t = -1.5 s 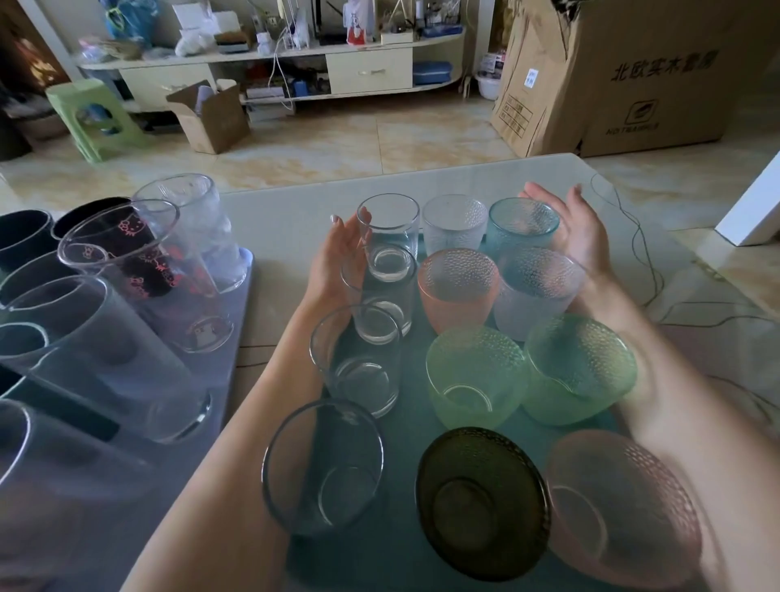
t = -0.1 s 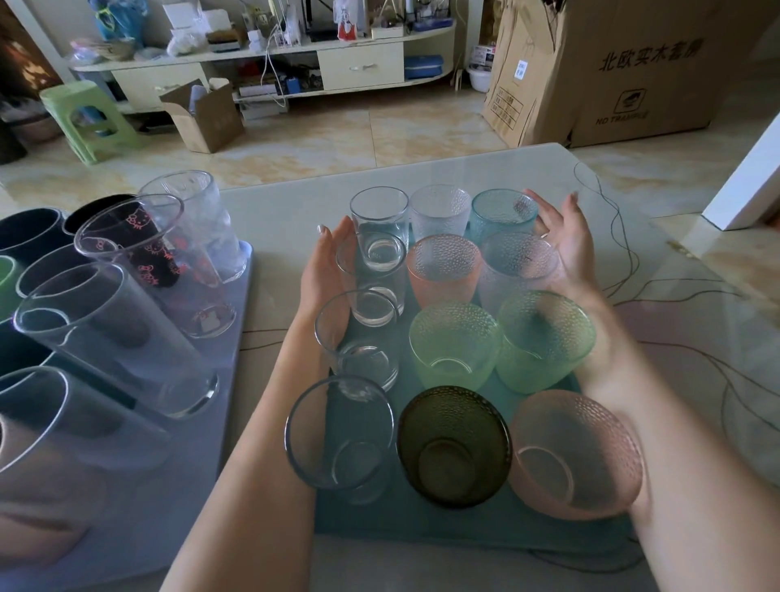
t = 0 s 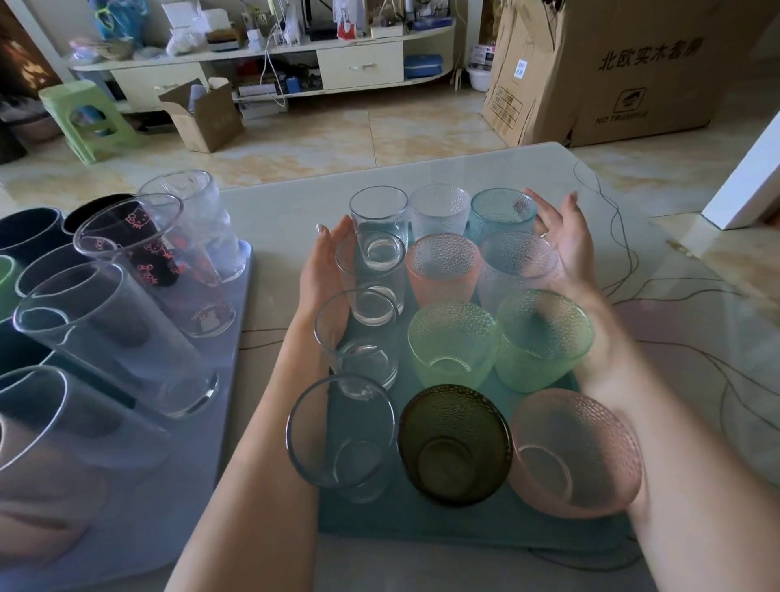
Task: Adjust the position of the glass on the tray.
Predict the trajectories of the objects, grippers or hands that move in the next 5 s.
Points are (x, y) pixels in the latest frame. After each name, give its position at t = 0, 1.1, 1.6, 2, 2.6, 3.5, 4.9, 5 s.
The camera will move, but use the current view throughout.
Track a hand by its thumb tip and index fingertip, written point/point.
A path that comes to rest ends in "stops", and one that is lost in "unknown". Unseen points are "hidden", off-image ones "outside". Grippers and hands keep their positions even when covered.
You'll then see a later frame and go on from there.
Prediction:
clear drinking glass: (345, 442) (346, 439) (346, 439) (346, 439) (346, 439) (346, 439) (355, 410) (354, 413)
blue textured glass: (501, 212) (501, 214) (501, 214) (506, 217) (508, 227) stops
left hand: (327, 229)/(357, 221) (309, 230)/(334, 226) (340, 158)/(394, 191) (368, 170)/(406, 207) (364, 181)/(403, 217) (315, 201)/(357, 206) (323, 430)/(326, 377) (319, 434)/(324, 377)
right hand: (565, 193)/(518, 194) (567, 166)/(523, 177) (509, 138)/(455, 185) (490, 153)/(443, 200) (490, 160)/(438, 212) (557, 170)/(499, 192) (540, 458)/(672, 435) (455, 465)/(575, 414)

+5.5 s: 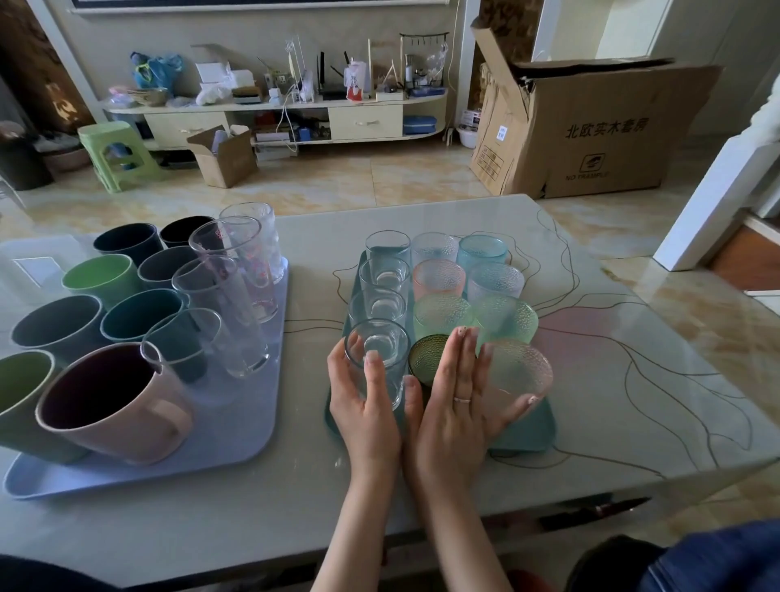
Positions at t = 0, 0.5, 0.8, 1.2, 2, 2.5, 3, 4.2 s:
left hand: (367, 352)/(362, 333) (302, 307)/(324, 293) (371, 300)/(372, 293) (371, 315)/(377, 297) (370, 278)/(372, 256) (383, 242)/(390, 236) (382, 242)/(383, 237) (390, 403)/(373, 358)
right hand: (417, 369)/(466, 329) (583, 278)/(590, 269) (530, 309)/(520, 320) (522, 308)/(529, 332) (505, 282)/(503, 295) (507, 259)/(478, 257) (499, 261)/(476, 233) (534, 341)/(550, 372)

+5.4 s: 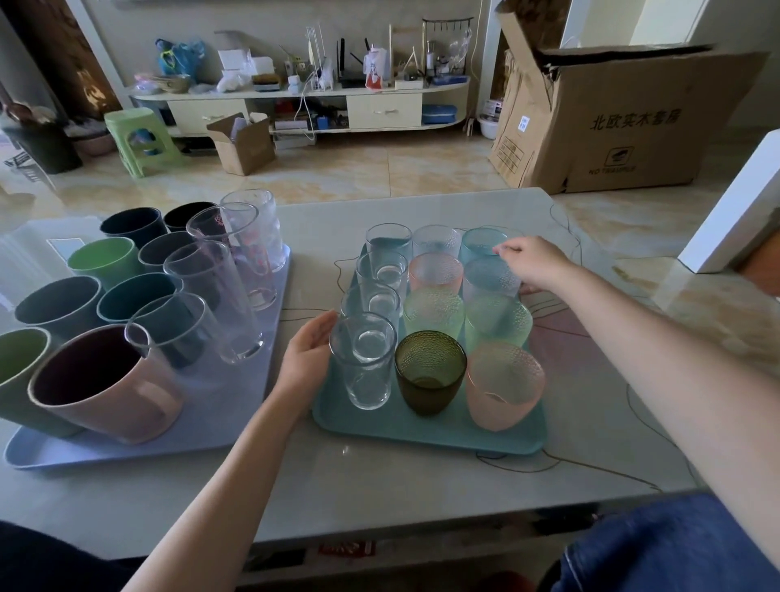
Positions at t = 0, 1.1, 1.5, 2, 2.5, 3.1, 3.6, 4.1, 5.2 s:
teal tray: (429, 422) (429, 422) (429, 422) (429, 422) (429, 422) (431, 424) (474, 393) (490, 375) (477, 355)
clear drinking glass: (364, 359) (364, 359) (364, 359) (364, 359) (364, 359) (364, 359) (364, 359) (364, 359) (433, 326)
pink textured glass: (503, 385) (503, 385) (503, 385) (503, 385) (502, 381) (551, 335) (551, 335) (551, 335) (554, 328)
green textured glass: (497, 320) (497, 320) (497, 320) (494, 319) (529, 281) stops
left hand: (335, 345)/(334, 317) (343, 347)/(342, 316) (338, 349)/(341, 318) (337, 350)/(341, 319) (337, 351)/(342, 319) (331, 344)/(343, 321) (365, 363)/(368, 316) (387, 341)/(391, 305) (449, 352)/(405, 300)
right hand: (501, 246)/(495, 254) (515, 268)/(509, 240) (500, 298)/(528, 320) (502, 304)/(527, 322) (540, 370)/(540, 390) (525, 389)/(550, 427) (562, 337)/(572, 369) (590, 320)/(588, 330) (599, 324)/(565, 324)

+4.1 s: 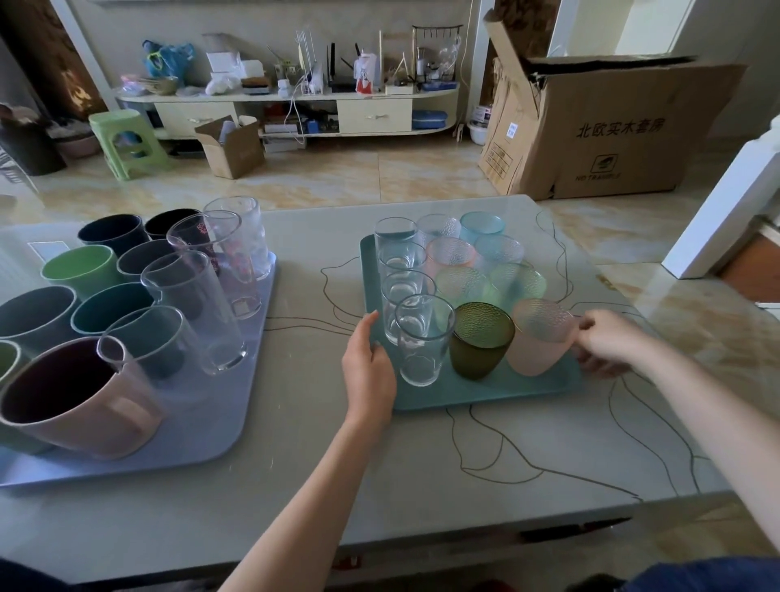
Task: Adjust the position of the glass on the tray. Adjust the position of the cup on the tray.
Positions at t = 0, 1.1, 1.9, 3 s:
teal tray: (475, 385) (463, 364) stops
lavender tray: (177, 421) (177, 421) (177, 421) (222, 404)
pink textured glass: (540, 336) (537, 338) (533, 352) hidden
left hand: (372, 351)/(376, 314) (434, 362)/(389, 310) (346, 391)/(343, 345) (14, 430)/(21, 430)
right hand: (574, 329)/(572, 339) (581, 334)/(549, 333) (563, 276)/(556, 264) (250, 364)/(268, 380)

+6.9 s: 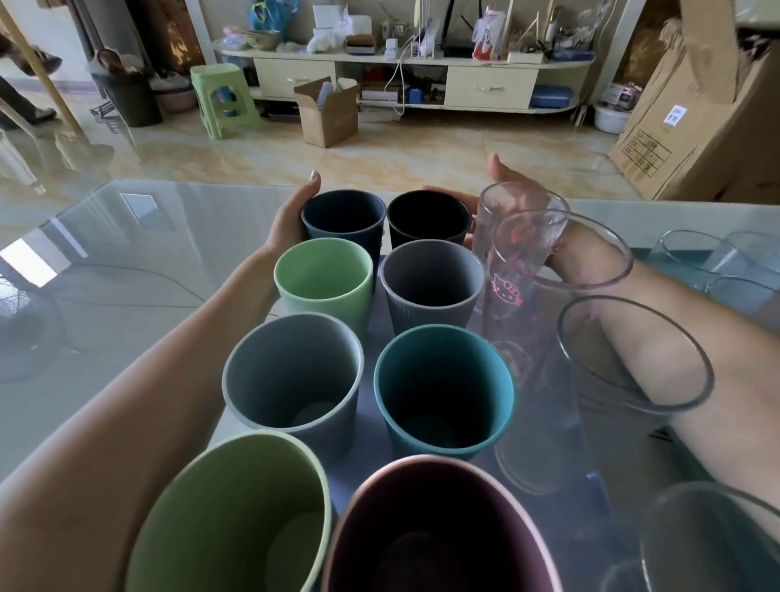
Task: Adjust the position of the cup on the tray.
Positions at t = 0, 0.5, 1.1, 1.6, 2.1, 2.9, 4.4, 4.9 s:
pink mug: (439, 537) (439, 537) (439, 537) (439, 537) (426, 534) (445, 531) (457, 533) (457, 533)
olive green ribbed cup: (232, 519) (232, 519) (232, 519) (232, 519) (265, 499) (277, 503) (278, 530) (278, 530)
light grey cup: (295, 381) (295, 381) (295, 381) (295, 381) (295, 381) (295, 381) (311, 371) (323, 365)
black cup: hidden hidden (436, 226) (436, 226) (436, 226) (436, 226) (421, 222) (408, 221)

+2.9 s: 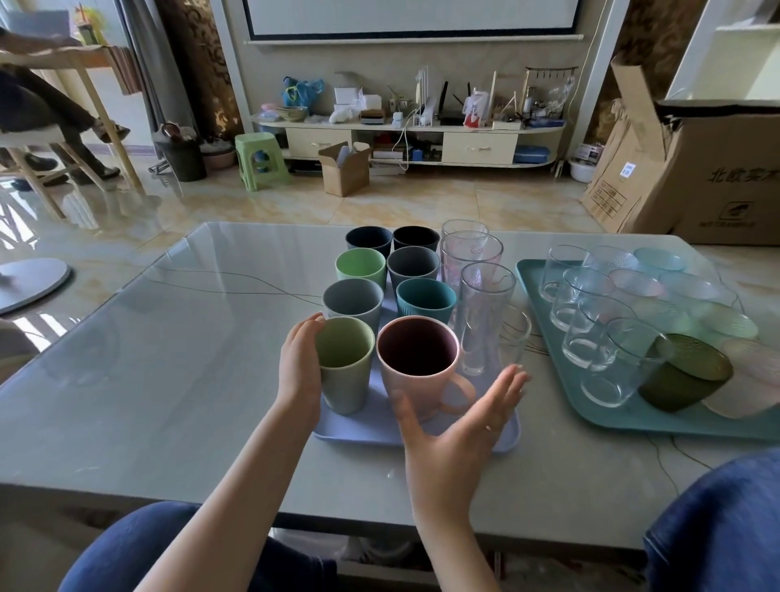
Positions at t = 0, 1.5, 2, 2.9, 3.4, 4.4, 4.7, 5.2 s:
pink mug: (419, 364) (426, 371) (426, 371) (426, 371) (426, 371) (426, 371) (426, 371) (410, 378)
teal cup: (425, 299) (425, 299) (425, 299) (425, 299) (417, 297) (413, 301) (379, 285) (379, 285)
dark grey cup: (413, 265) (413, 265) (409, 266) (409, 268) (390, 264) stops
left hand: (318, 321)/(326, 312) (329, 270)/(321, 276) (340, 274)/(333, 272) (336, 276)/(331, 273) (335, 275)/(329, 274) (337, 283)/(331, 279) (338, 289)/(330, 282) (339, 298)/(330, 288)
right hand: (392, 389)/(514, 365) (410, 223)/(413, 225) (404, 264)/(400, 252) (402, 250)/(399, 252) (404, 296)/(389, 291) (397, 293)/(382, 284) (379, 309)/(417, 312) (397, 399)/(419, 387)

